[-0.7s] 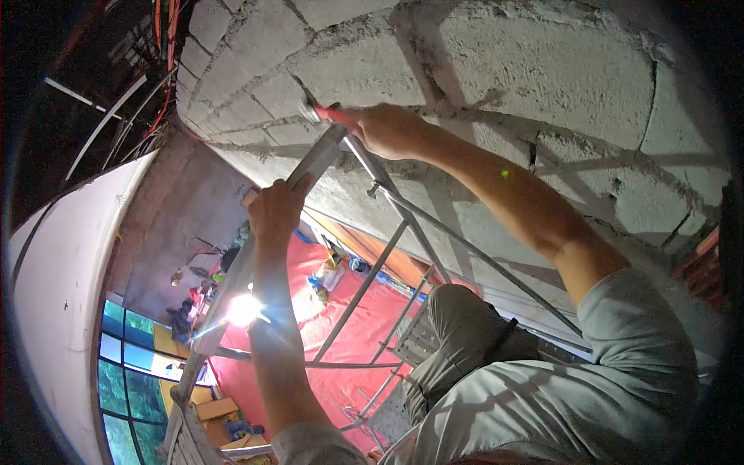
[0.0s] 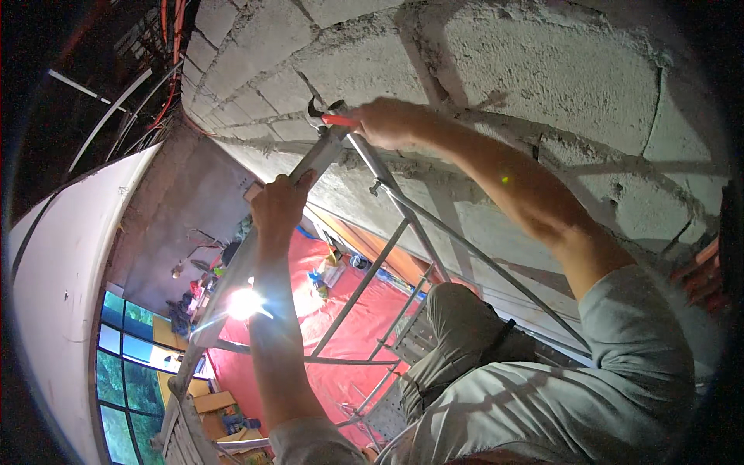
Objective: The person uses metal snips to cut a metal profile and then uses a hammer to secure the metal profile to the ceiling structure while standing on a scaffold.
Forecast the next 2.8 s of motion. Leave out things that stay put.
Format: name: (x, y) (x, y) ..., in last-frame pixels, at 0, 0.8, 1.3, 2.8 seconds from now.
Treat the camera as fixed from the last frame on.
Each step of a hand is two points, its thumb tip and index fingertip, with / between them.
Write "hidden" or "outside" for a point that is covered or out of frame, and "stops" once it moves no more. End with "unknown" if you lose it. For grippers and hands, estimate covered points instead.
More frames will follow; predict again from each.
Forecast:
red-handled claw hammer: (339, 120) (448, 258) hidden hidden
gray metal profile: (313, 162) (296, 161) (304, 164) (304, 296)
left hand: (308, 179)/(288, 188) (274, 190)/(290, 172) (287, 205)/(278, 183) (340, 300)/(311, 268)
right hand: (359, 130)/(359, 125) (455, 267)/(461, 269) (454, 336)/(457, 333) (442, 231)/(446, 221)

